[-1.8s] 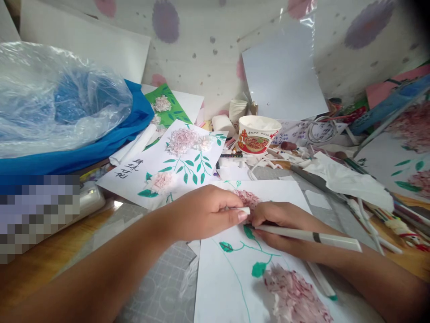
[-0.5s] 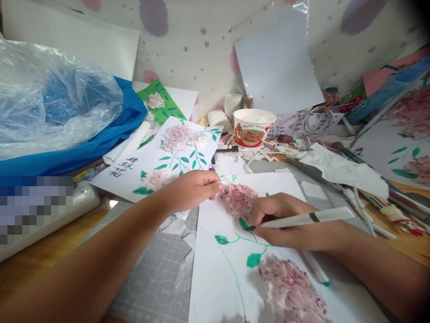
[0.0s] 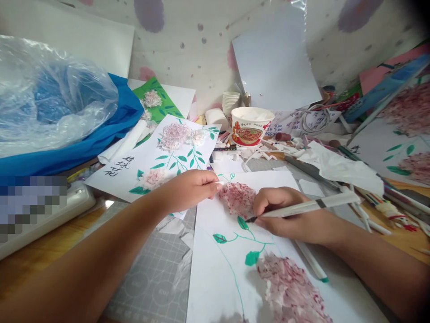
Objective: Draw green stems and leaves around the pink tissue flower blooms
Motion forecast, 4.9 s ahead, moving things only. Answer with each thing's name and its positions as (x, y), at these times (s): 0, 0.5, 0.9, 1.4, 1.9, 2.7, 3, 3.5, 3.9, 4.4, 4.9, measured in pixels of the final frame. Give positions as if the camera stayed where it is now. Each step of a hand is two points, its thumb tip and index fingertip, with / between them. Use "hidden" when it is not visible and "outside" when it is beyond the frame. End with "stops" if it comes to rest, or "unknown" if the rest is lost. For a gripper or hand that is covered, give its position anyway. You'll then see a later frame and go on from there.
white marker with black tip and band: (302, 208) (300, 216) (299, 217) (299, 217) (300, 215) (300, 218) (300, 218) (302, 214) (302, 216) (307, 212) (338, 204)
right hand: (258, 224)/(263, 225) (256, 225)/(261, 228) (255, 225)/(256, 230) (254, 225)/(256, 230) (254, 222)/(259, 226) (255, 228)/(258, 231) (255, 230)/(255, 230) (256, 227)/(262, 231) (258, 229)/(262, 233) (260, 224)/(266, 227) (273, 225)/(288, 226)

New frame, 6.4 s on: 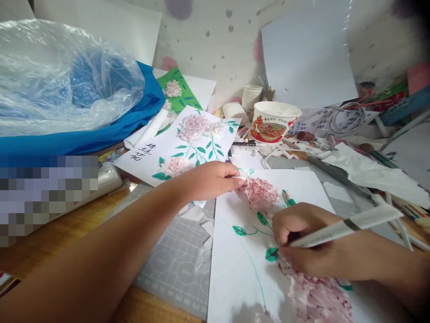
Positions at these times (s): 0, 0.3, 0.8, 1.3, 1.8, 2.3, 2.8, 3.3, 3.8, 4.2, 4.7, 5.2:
white marker with black tip and band: (336, 231) (334, 226) (333, 223) (331, 227) (328, 229) (330, 230) (334, 224) (335, 224) (335, 230) stops
right hand: (287, 250)/(295, 256) (292, 243)/(298, 247) (294, 242)/(303, 244) (283, 254)/(289, 253) (281, 255)/(284, 253) (281, 254)/(282, 252) (284, 252)/(288, 251) (284, 251)/(290, 252) (284, 255)/(291, 256) (286, 252)/(292, 251) (287, 248)/(298, 250) (283, 248)/(293, 250)

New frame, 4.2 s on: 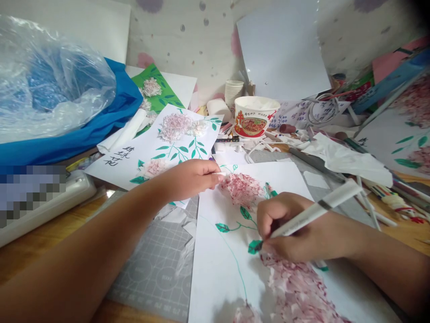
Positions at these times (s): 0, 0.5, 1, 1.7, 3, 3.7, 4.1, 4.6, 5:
white marker with black tip and band: (310, 214) (309, 213) (309, 216) (310, 213) (310, 201) (347, 158) (342, 203) (337, 198) (344, 206)
right hand: (265, 244)/(271, 243) (266, 240)/(275, 241) (263, 241)/(271, 242) (266, 240)/(277, 240) (266, 233)/(278, 231) (300, 175)/(306, 186) (281, 196)/(274, 197) (292, 201)/(298, 200) (301, 200)/(294, 198)

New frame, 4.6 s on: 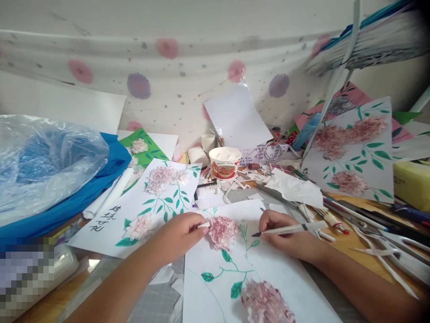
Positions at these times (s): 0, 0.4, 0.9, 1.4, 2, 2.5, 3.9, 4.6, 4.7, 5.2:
white marker with black tip and band: (289, 230) (290, 237) (293, 233) (291, 245) (295, 250) (294, 264) (206, 214) (201, 212) (204, 204) (204, 204)
small white marker cap: (204, 225) (204, 229) (203, 222) (202, 228) (230, 258) (240, 272) hidden hidden hidden hidden
white marker with green tip and end: hidden hidden hidden hidden hidden hidden (282, 265) (299, 232) (293, 230) (291, 228)
left hand: (207, 227)/(201, 238) (205, 234)/(207, 237) (204, 225)/(193, 238) (213, 231)/(195, 240) (235, 264)/(223, 273) (247, 281)/(231, 288) (194, 221)/(191, 214) (196, 225)/(191, 222) (201, 227)/(198, 215) (205, 235)/(204, 215)
right hand: (262, 238)/(266, 236) (265, 236)/(260, 236) (267, 230)/(259, 224) (266, 252)/(257, 247) (281, 255)/(270, 256) (274, 271)/(265, 268) (281, 233)/(264, 234) (263, 234)/(259, 242) (259, 237)/(260, 238) (263, 239)/(270, 242)

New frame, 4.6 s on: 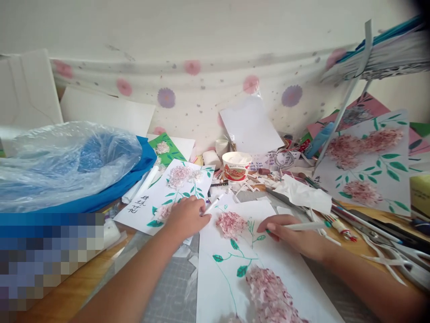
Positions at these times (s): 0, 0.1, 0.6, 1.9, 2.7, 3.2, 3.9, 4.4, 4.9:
white marker with green tip and end: (299, 227) (294, 225) (293, 225) (292, 223) (292, 223) (293, 222) stops
left hand: (208, 216)/(204, 213) (213, 217)/(210, 208) (215, 225)/(215, 209) stops
right hand: (266, 225)/(263, 233) (263, 228)/(264, 230) (267, 232)/(273, 236) (268, 231)/(273, 235) (268, 231)/(276, 235) stops

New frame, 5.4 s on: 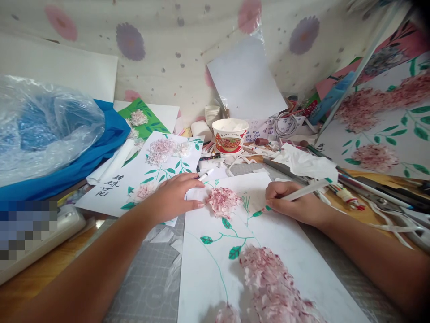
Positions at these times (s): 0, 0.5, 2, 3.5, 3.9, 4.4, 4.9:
white marker with black tip and band: (205, 175) (205, 175) (205, 175) (205, 175) (205, 175) (190, 182) (190, 183)
white marker with green tip and end: (300, 193) (300, 195) (302, 192) (293, 200) (289, 191) (287, 175) (283, 174)
left hand: (202, 204)/(204, 188) (203, 203)/(204, 187) (203, 203)/(204, 188) (204, 202)/(206, 187) (204, 201)/(205, 187) (232, 228)/(241, 205) (247, 231)/(247, 204)
right hand: (268, 204)/(277, 209) (267, 204)/(276, 209) (269, 203)/(277, 208) (259, 203)/(262, 203) (255, 197)/(260, 197) (255, 185)/(257, 186) (255, 187)/(257, 188)

